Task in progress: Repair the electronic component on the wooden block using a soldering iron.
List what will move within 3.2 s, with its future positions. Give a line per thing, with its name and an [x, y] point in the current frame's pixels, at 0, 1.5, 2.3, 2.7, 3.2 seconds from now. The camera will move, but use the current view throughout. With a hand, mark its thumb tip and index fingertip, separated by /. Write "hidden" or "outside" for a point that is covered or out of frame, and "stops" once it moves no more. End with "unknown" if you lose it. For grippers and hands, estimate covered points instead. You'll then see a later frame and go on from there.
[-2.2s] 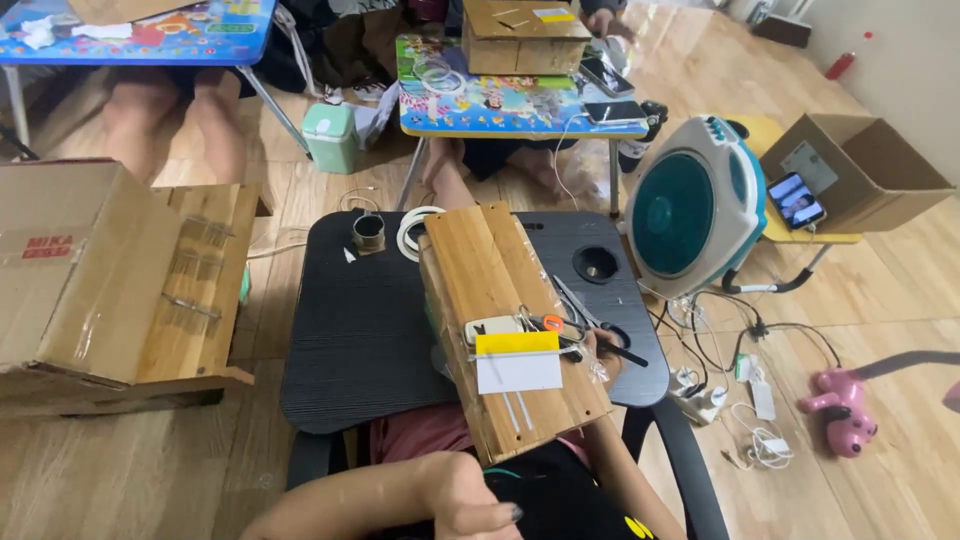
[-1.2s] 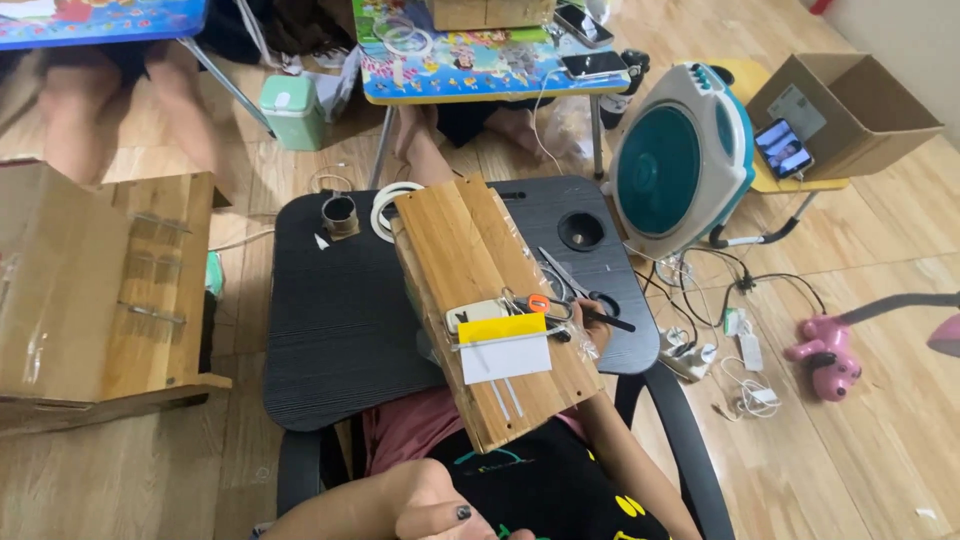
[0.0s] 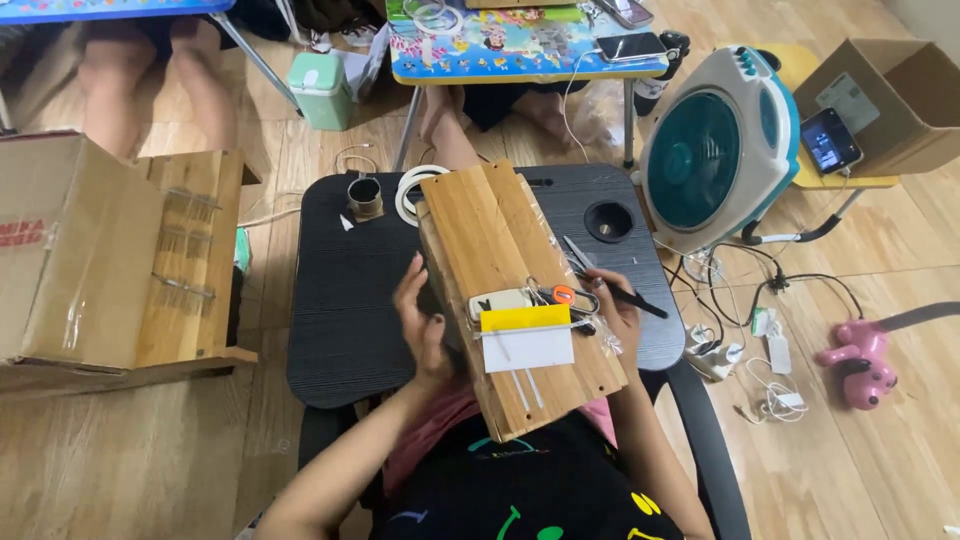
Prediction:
black tweezers: [630, 299] [605, 292] hidden hidden hidden
left hand: [438, 317]/[425, 272] [447, 308]/[427, 265] [426, 266]/[419, 259] [395, 254]/[391, 248] [401, 262]/[396, 260]
right hand: [597, 282]/[593, 271] [574, 284]/[565, 262] [579, 289]/[586, 276] [565, 305]/[578, 275] [571, 312]/[581, 276]

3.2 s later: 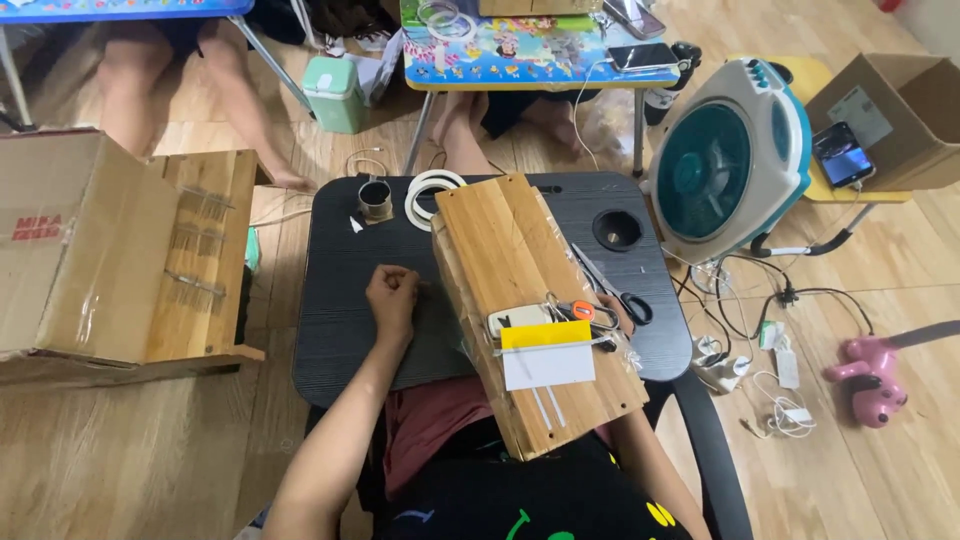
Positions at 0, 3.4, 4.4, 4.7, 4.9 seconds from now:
black tweezers: hidden hidden [630, 326] [634, 333] [661, 346]
left hand: [414, 276]/[409, 274] outside/[164, 498] [424, 308]/[423, 311] [413, 339]/[419, 361] [401, 320]/[393, 342]
right hand: [585, 331]/[595, 295] [916, 445]/[839, 376] [577, 320]/[573, 300] [587, 317]/[587, 302] [616, 334]/[618, 316]

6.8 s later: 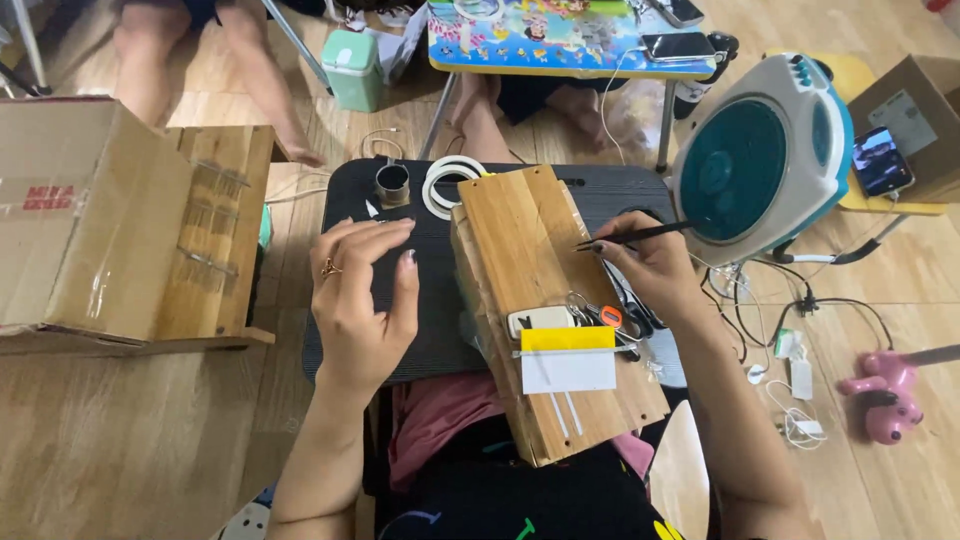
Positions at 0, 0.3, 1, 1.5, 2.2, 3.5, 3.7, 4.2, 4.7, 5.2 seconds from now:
black tweezers: [638, 234] [630, 229] [661, 214] [670, 194] [694, 243] [675, 394] [675, 403] [704, 426] [700, 433] [709, 443]
left hand: [407, 253]/[414, 232] [468, 262]/[475, 249] [493, 264]/[498, 258] [517, 215]/[510, 207] [550, 177]/[522, 132] [531, 315]/[545, 309] [565, 332]/[588, 325] [575, 329]/[595, 326] [589, 342]/[610, 334] [590, 347]/[608, 337]
right hand: [598, 242]/[601, 234] [589, 239]/[593, 234] [618, 218]/[610, 227] [641, 208]/[631, 217] [663, 242]/[653, 253] [631, 385]/[635, 356] [637, 385]/[661, 373] [646, 394]/[654, 379] [640, 389]/[650, 383] [649, 399]/[662, 390]

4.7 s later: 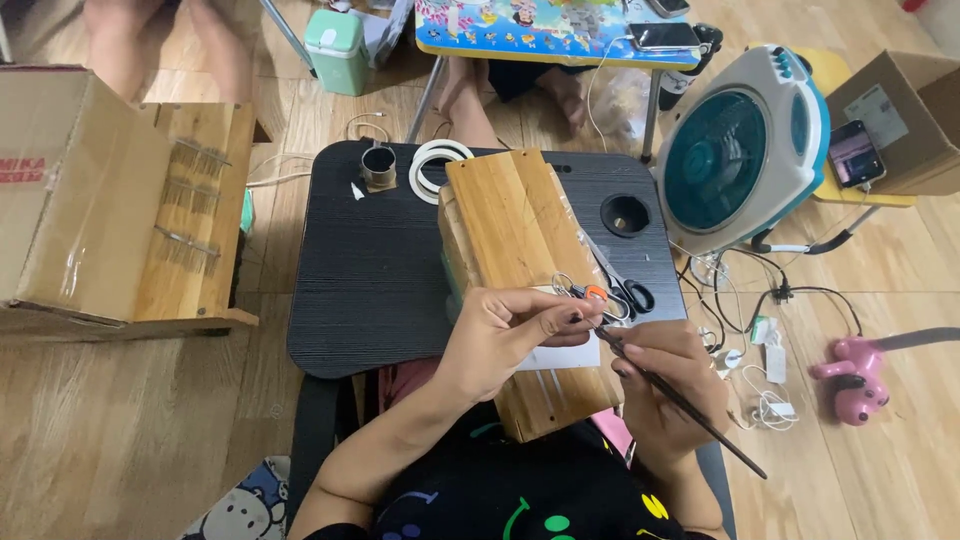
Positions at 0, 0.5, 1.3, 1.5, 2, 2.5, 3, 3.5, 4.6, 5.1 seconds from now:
black tweezers: [679, 402] [687, 411] [673, 420] [674, 424] [671, 424] [673, 423] [691, 425] [713, 427] [615, 445] [603, 431]
left hand: [573, 314]/[593, 308] [573, 319]/[591, 310] [586, 334]/[593, 306] [585, 334]/[591, 305] [585, 334]/[593, 306] [586, 333]/[595, 304] [574, 322]/[581, 297] [567, 338]/[593, 343] [540, 285]/[563, 282] [547, 287]/[571, 286]
right hand: [622, 361]/[632, 355] [630, 371]/[643, 361] [611, 381]/[623, 367] [616, 382]/[628, 370] [610, 377]/[626, 369] [612, 375]/[627, 370] [668, 371]/[665, 358] [632, 417]/[632, 404] [562, 415]/[561, 395] [543, 386]/[548, 376]

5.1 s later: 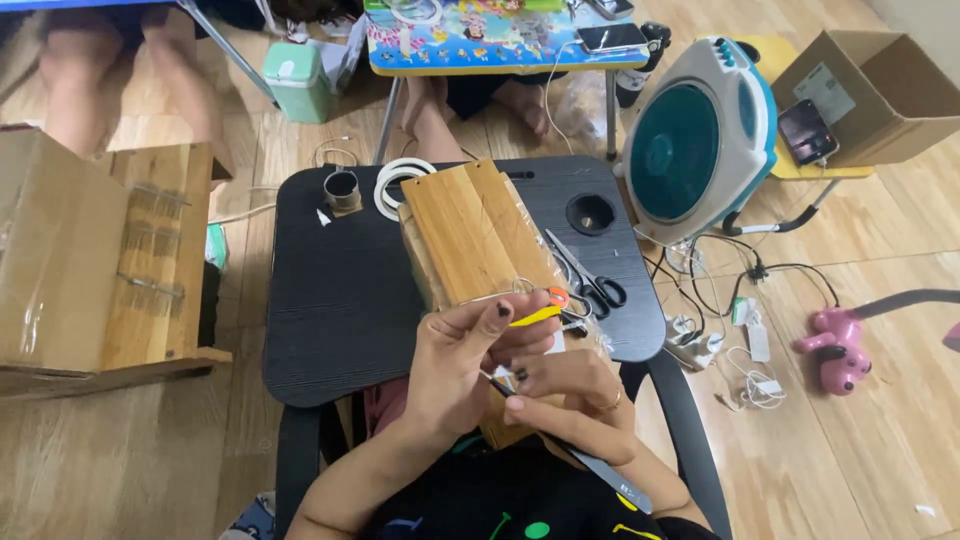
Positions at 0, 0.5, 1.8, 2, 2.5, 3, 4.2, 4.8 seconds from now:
black tweezers: [570, 444] [571, 433] [592, 445] [590, 444] [587, 444] [584, 442] [612, 425] [584, 428]
left hand: [504, 308]/[530, 304] [505, 316]/[529, 308] [505, 324]/[528, 310] [504, 325]/[527, 309] [507, 326]/[528, 311] [509, 326]/[530, 311] stops
right hand: [511, 406]/[511, 396] [510, 401]/[532, 397] [527, 413]/[551, 411] [525, 414]/[550, 410] [523, 409]/[548, 410] [522, 407]/[549, 408] [569, 389]/[590, 389] [531, 378]/[553, 376]

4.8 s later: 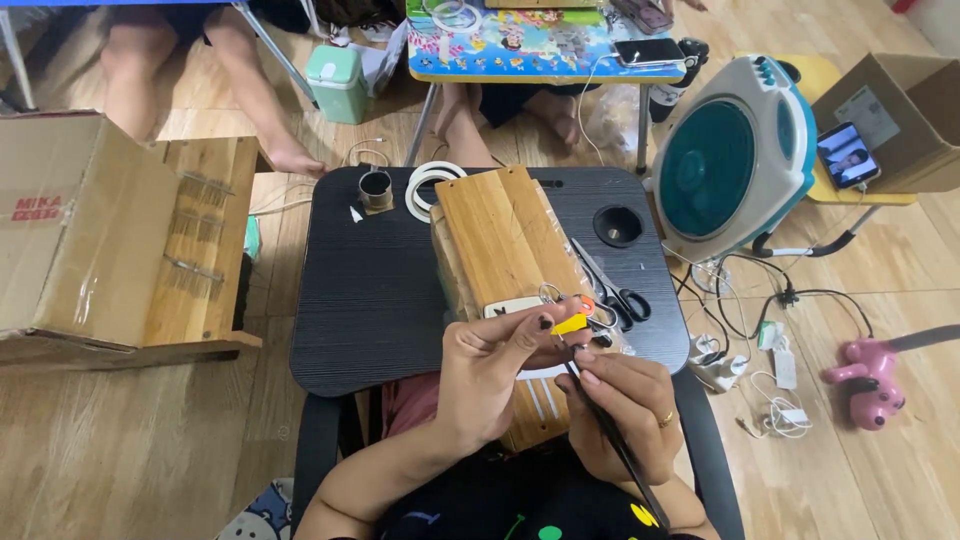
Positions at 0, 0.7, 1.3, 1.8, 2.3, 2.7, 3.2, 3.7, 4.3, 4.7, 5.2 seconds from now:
black tweezers: [612, 434] [606, 442] [606, 436] [694, 479] [615, 430] [615, 422] [617, 420] [657, 416] [667, 418] [665, 424] [699, 501]
left hand: [546, 322]/[568, 304] [547, 322]/[572, 304] [552, 324]/[572, 306] [539, 315]/[565, 308] [555, 322]/[577, 311] [566, 325]/[580, 311] [578, 334]/[591, 315] [587, 359]/[606, 318] [588, 354]/[607, 336] [585, 347]/[603, 329] [581, 345]/[599, 326]
right hand: [560, 380]/[584, 379] [560, 379]/[579, 380] [558, 374]/[578, 383] [672, 424]/[658, 398] [575, 348]/[592, 342] [575, 339]/[582, 332] [582, 346]/[588, 341] [602, 349]/[600, 343] [593, 357]/[594, 354] [595, 364]/[596, 352] outside/[642, 444]

